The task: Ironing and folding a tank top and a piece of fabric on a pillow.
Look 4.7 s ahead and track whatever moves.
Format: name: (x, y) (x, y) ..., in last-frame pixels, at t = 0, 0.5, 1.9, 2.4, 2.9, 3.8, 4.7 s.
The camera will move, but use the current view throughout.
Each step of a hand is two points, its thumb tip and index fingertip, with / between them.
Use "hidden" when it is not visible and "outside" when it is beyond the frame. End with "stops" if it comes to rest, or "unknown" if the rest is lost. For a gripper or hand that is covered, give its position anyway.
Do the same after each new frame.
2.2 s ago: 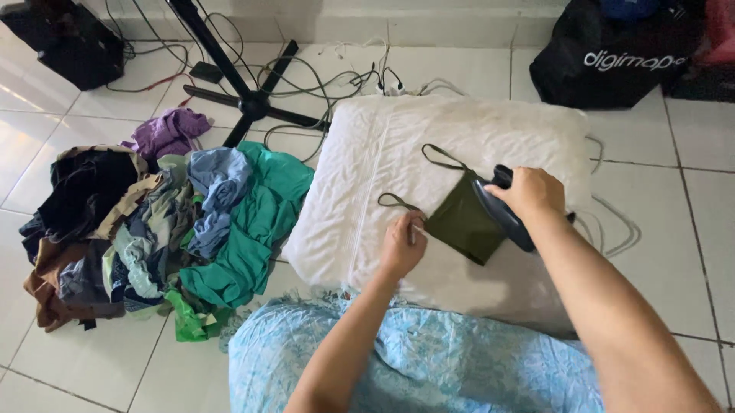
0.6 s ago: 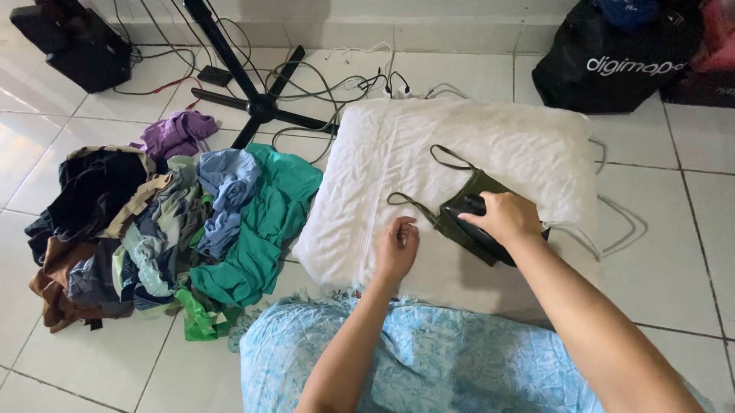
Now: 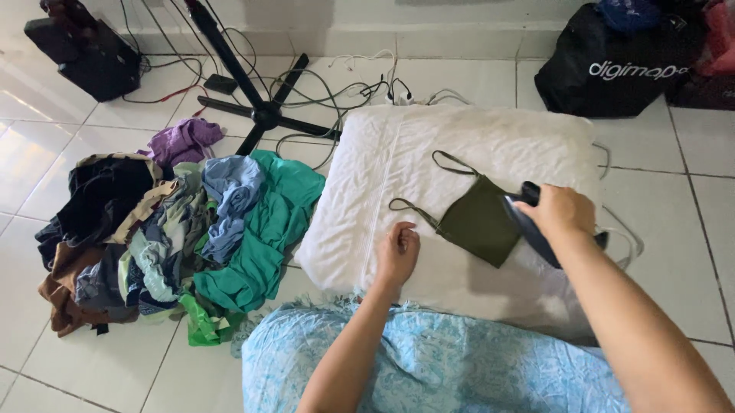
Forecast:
black clothes iron: (536, 224) (696, 232) (487, 239) (454, 217) (453, 208) (453, 196) (518, 226)
olive green tank top: (480, 223) (487, 211) (441, 223) stops
left hand: (414, 236)/(414, 227) (512, 253)/(508, 237) (371, 263)/(377, 261) (386, 260)/(389, 258) (403, 227)/(396, 235) (401, 230)/(397, 233) (371, 223)/(378, 236)
right hand: (514, 207)/(542, 202) (712, 240)/(725, 245) (461, 237)/(482, 212) (431, 202)/(458, 194) (429, 204)/(451, 189) (428, 184)/(454, 172) (494, 215)/(515, 202)

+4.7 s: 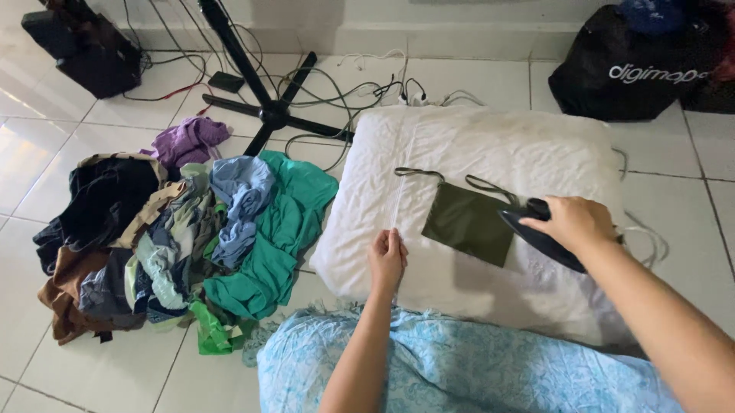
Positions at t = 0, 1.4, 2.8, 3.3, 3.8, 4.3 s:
black clothes iron: (547, 234) (714, 295) stops
olive green tank top: (469, 224) (463, 224) outside hidden hidden hidden
left hand: (394, 228)/(401, 241) (459, 224)/(452, 218) outside (523, 334)/(514, 307) (467, 305)/(432, 259) (309, 261)/(292, 244)
right hand: (522, 222)/(543, 209) (732, 333)/(718, 361) outside outside (501, 295)/(521, 227) (506, 304)/(529, 234)

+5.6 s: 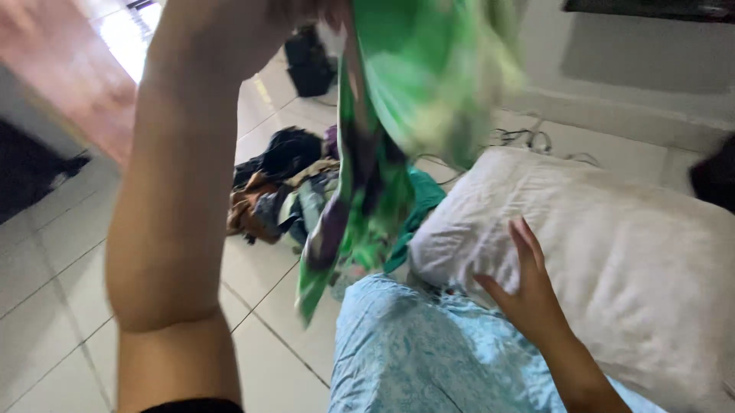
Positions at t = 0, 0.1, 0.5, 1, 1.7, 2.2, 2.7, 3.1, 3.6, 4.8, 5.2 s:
green leaf-print fabric: (424, 163) (441, 144) (460, 241) (516, 304) (622, 204) (640, 260) (607, 237) (583, 264) (589, 278) (560, 327) (580, 294)
right hand: (477, 281)/(507, 226) (481, 268)/(528, 207) (631, 275)/(627, 260) (580, 275)/(636, 216) unknown

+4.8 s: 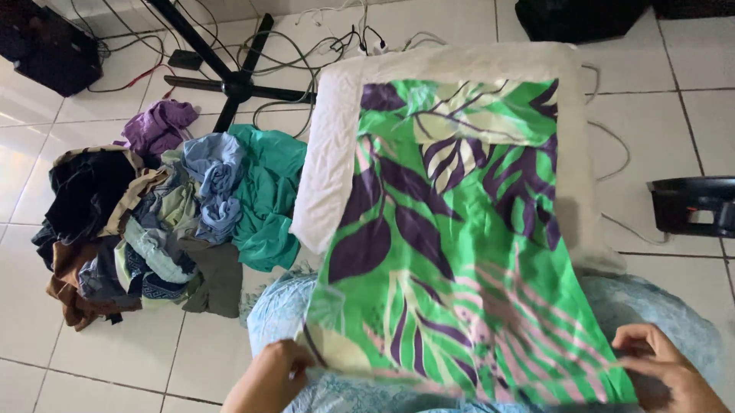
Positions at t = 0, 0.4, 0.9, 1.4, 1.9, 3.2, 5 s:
green leaf-print fabric: (457, 241) (457, 217) (459, 148) (458, 148) (490, 108) (276, 244) (549, 317)
left hand: (299, 364)/(309, 356) (284, 259)/(295, 251) (365, 98)/(363, 103) (371, 91)/(365, 108) (301, 86)/(317, 85) (26, 146)/(40, 135) (290, 286)/(285, 283)
right hand: (617, 375)/(605, 353) (643, 324)/(626, 316) (542, 94)/(551, 99) (544, 71)/(544, 80) (697, 72)/(691, 72) (433, 263)/(439, 249) unknown

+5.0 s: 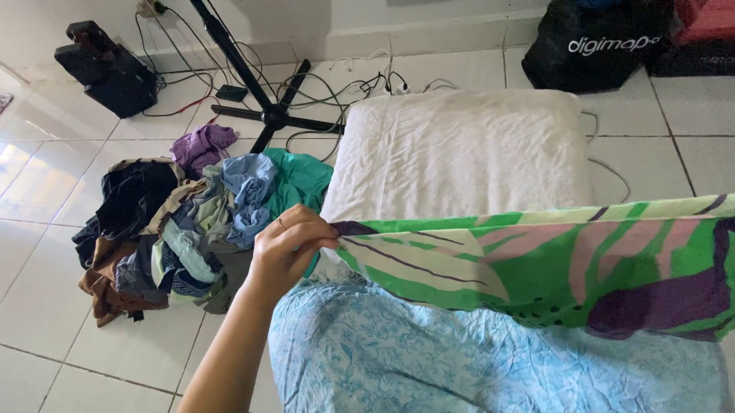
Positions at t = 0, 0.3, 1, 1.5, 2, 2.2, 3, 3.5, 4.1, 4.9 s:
green leaf-print fabric: (540, 266) (551, 282) (514, 86) (468, 226) (465, 119) (461, 162) (461, 192) (460, 205) (462, 203) (446, 183)
left hand: (329, 240)/(328, 233) (340, 256)/(337, 256) (297, 137)/(311, 133) (303, 127)/(305, 127) (316, 153)/(321, 150) (342, 203)/(346, 198) (349, 167)/(349, 161) (370, 137)/(361, 155) (360, 140)/(354, 142) (432, 147)/(428, 123)

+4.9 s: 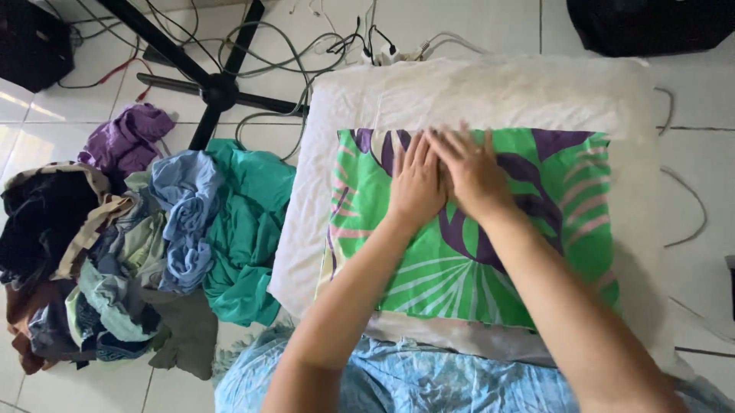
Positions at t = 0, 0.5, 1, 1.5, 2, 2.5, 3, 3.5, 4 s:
black clothes iron: outside outside outside outside outside (491, 245) (558, 221) (526, 189) (492, 191)
left hand: (439, 168)/(433, 134) (382, 165)/(349, 136) (391, 246)/(369, 207) (343, 262)/(311, 232) (324, 254)/(314, 259) (325, 252)/(316, 257) (324, 249)/(316, 257) (372, 208)/(367, 181) (380, 177)/(362, 148)
right hand: (452, 160)/(440, 131) (535, 162)/(594, 130) (517, 288)/(558, 221) (719, 285)/outside outside (458, 228)/(498, 209) (527, 193)/(575, 188) (495, 171)/(538, 156) (463, 157)/(499, 150)

